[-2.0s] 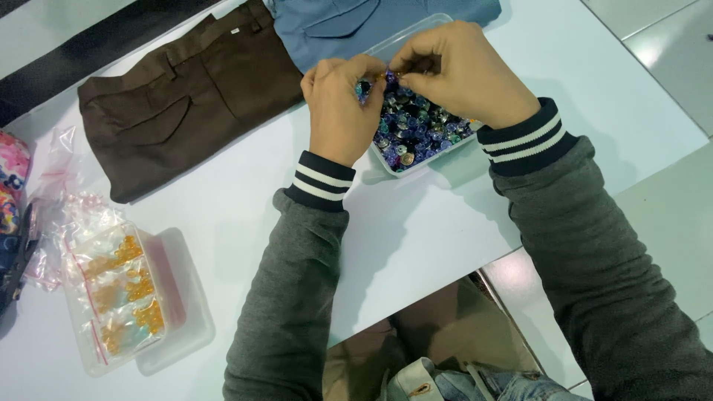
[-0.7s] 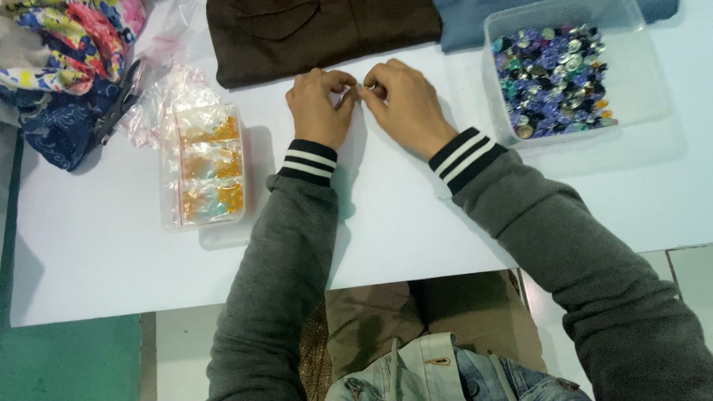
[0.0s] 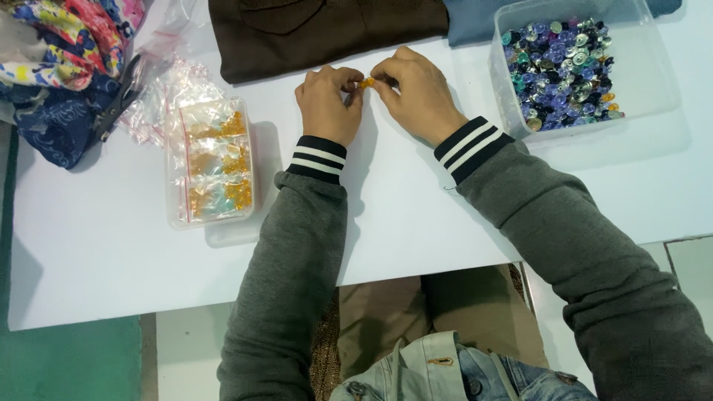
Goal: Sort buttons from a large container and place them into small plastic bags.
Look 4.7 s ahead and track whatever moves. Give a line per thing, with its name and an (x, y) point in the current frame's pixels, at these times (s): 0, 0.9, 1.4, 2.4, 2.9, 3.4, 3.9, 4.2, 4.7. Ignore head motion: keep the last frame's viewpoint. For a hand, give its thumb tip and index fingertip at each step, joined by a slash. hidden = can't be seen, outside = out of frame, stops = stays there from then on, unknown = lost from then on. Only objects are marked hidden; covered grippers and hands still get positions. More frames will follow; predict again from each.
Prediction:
orange translucent button: (370, 81) (386, 71) stops
left hand: (355, 89)/(361, 80) (384, 65)/(382, 62) (459, 52)/(464, 57) (513, 68)/(517, 78) (512, 66)/(513, 64) (535, 88)/(531, 97) (511, 70)/(510, 76) (516, 86)/(522, 91) (493, 40)/(508, 39)
right hand: (374, 81)/(372, 79) (432, 115)/(425, 105) (560, 57)/(571, 63) (576, 65)/(584, 72) (603, 50)/(627, 68) (596, 75)/(615, 80) (586, 32)/(553, 29) (616, 11)/(589, 2) (580, 54)/(537, 68)

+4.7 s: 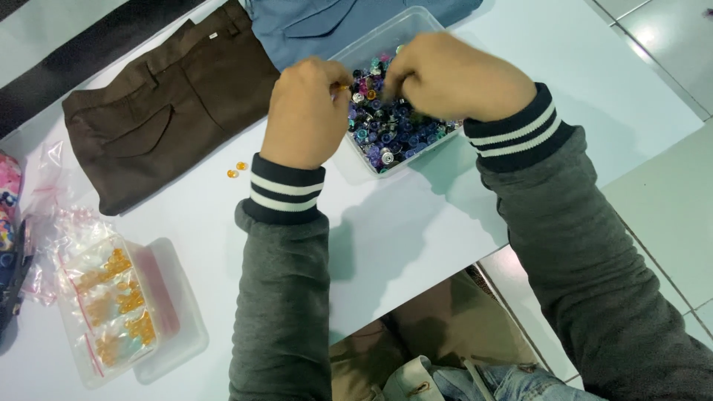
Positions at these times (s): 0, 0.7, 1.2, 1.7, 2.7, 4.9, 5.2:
orange translucent button: hidden hidden hidden (353, 69) (353, 68) (209, 148) (213, 157)
left hand: (338, 90)/(351, 84) (345, 90)/(353, 86) (344, 84)/(353, 82) (350, 75)/(355, 61) (351, 76)/(356, 64) (200, 159)/(192, 151) (199, 173)/(195, 165)
right hand: (410, 79)/(387, 99) (382, 85)/(390, 97) (397, 48)/(392, 53) (403, 60)/(410, 78) (403, 66)/(392, 69) (306, 35)/(304, 30) (216, 177)/(211, 174)

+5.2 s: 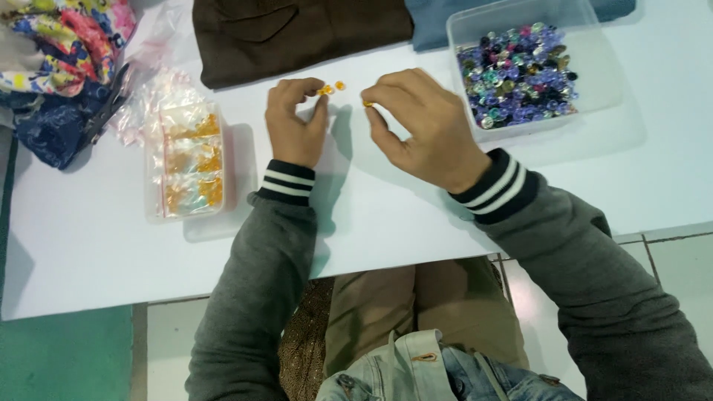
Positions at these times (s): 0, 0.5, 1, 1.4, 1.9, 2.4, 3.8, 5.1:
orange translucent button: (330, 90) (330, 90) (331, 90) (334, 93) (341, 80) stops
orange translucent button: (324, 89) (336, 101) (340, 92) stops
orange translucent button: (368, 104) (345, 100) (348, 102) (345, 103) (350, 94) stops
left hand: (321, 97)/(323, 87) (333, 105)/(336, 93) (331, 105)/(323, 88) (328, 107)/(328, 88) (348, 111)/(327, 81) (354, 112)/(314, 87) (493, 38)/(504, 50) (497, 24)/(521, 31)
right hand: (373, 101)/(370, 96) (348, 99)/(343, 97) (346, 101)/(349, 94) (348, 100)/(350, 83) (355, 110)/(350, 76) (363, 115)/(366, 70) (579, 18)/(575, 30) (586, 5)/(579, 20)

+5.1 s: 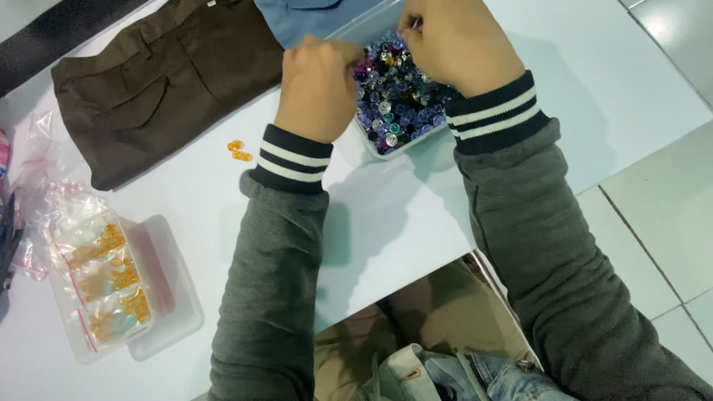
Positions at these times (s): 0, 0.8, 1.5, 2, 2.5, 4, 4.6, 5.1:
orange translucent button: hidden hidden hidden hidden hidden (278, 101) (255, 157) (257, 158)
left hand: (335, 67)/(363, 64) (365, 59)/(388, 68) (359, 47)/(365, 43) (390, 66)/(398, 70) (376, 69)/(385, 69) (275, 144)/(274, 134) (246, 169)/(241, 163) (249, 168)/(246, 164)
right hand: (409, 25)/(411, 38) (460, 56)/(453, 56) (424, 58)/(401, 51) (467, 17)/(453, 33) (429, 44)/(430, 57) (271, 117)/(263, 112) (254, 165)/(253, 159) (253, 163)/(253, 157)

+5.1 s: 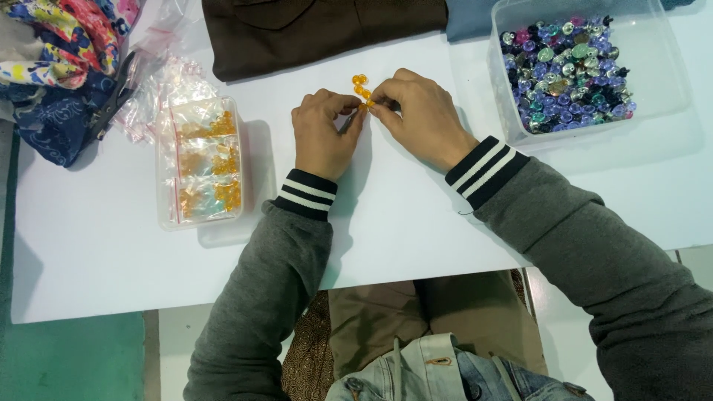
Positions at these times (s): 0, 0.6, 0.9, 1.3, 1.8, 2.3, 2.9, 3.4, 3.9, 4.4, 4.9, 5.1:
left hand: (362, 111)/(361, 105) (348, 120)/(356, 85) (347, 117)/(350, 80) (343, 99)/(337, 91) (365, 89)/(360, 116) (528, 70)/(535, 89) (528, 48)/(546, 66) (513, 40)/(533, 57) (548, 55)/(546, 67) (498, 33)/(534, 14) (587, 80)/(627, 67) (562, 61)/(569, 79)
right hand: (372, 106)/(373, 101) (381, 107)/(369, 91) (382, 106)/(367, 77) (387, 104)/(376, 61) (403, 57)/(407, 45) (622, 50)/(633, 58) (599, 70)/(609, 76) (587, 56)/(576, 67) (629, 15)/(619, 31) (577, 61)/(535, 73) outside outside

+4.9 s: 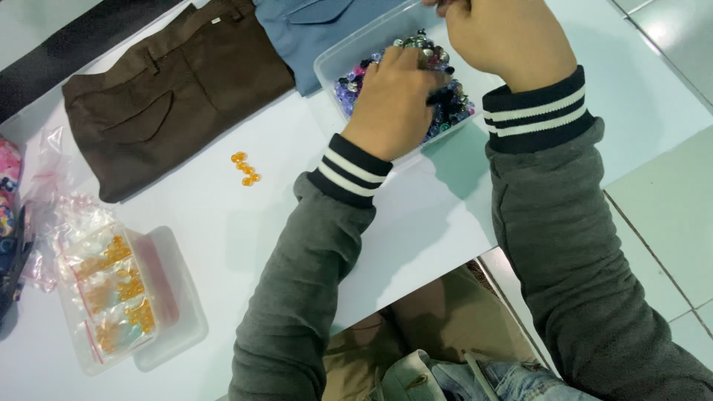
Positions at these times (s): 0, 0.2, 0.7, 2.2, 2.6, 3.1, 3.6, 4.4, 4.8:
orange translucent button: hidden hidden hidden (368, 146) (368, 146) (368, 146) (360, 143) (362, 76) (363, 33)
left hand: (417, 102)/(442, 81) (393, 92)/(406, 103) (384, 87)/(407, 82) (338, 68)/(358, 67) (342, 70)/(357, 72) (356, 60)/(362, 58) (339, 57)/(348, 44) (340, 60)/(349, 47) (332, 51)/(338, 34)
right hand: (448, 16)/(422, 23) (452, 11)/(431, 17) (454, 8)/(436, 15) (381, 117)/(369, 111) (397, 99)/(386, 88) (396, 58)/(396, 72) (368, 142)/(363, 132) (376, 82)/(378, 91) (369, 32)/(368, 35)

